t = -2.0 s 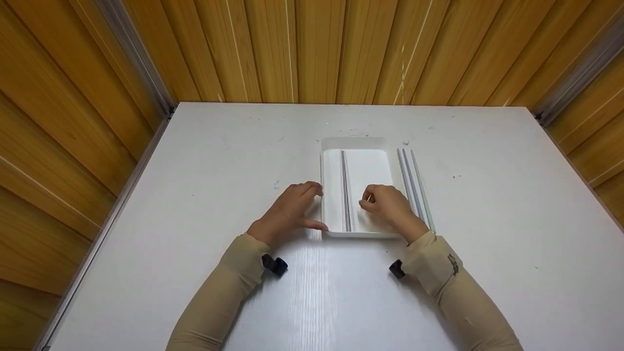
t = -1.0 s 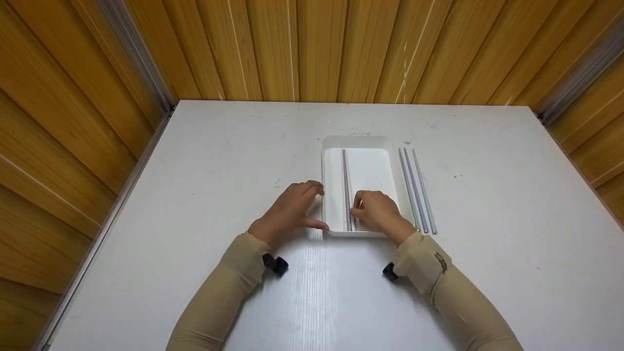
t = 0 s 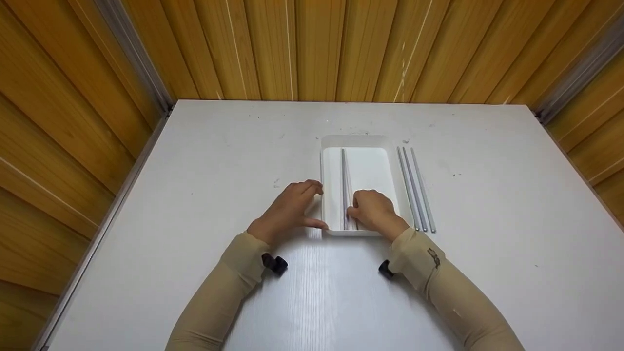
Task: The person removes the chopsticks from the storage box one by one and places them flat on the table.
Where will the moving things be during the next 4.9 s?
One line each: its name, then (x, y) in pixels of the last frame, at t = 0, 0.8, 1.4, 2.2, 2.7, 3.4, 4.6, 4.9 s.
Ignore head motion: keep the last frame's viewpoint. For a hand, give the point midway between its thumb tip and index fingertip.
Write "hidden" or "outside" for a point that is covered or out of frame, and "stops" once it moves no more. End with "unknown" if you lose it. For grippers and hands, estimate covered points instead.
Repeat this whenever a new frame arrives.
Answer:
pale pink chopstick: (351, 189) (355, 189) (362, 184) (376, 179) (384, 177) (395, 178) (422, 186) (428, 189)
right hand: (360, 214) (366, 211) (374, 207) (389, 204) (399, 203) (411, 201) (436, 204) (441, 206)

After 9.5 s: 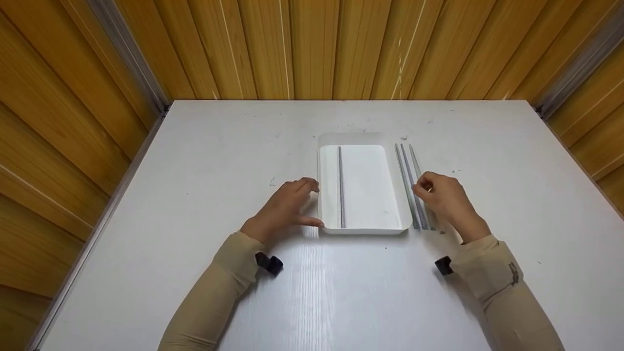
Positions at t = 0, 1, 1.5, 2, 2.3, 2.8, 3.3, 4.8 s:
right hand: (421, 193) (390, 194) (376, 201) (365, 206) (360, 208) (353, 212) stops

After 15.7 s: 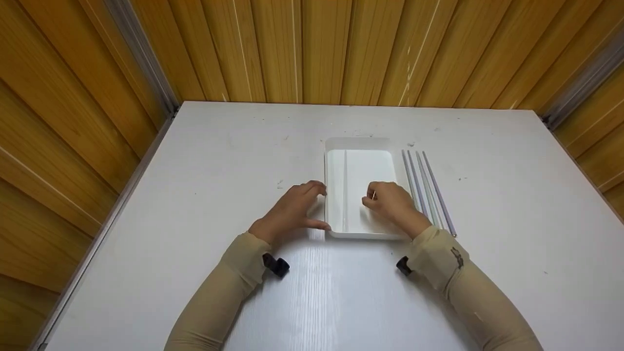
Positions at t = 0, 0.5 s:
right hand: (373, 204) (359, 210)

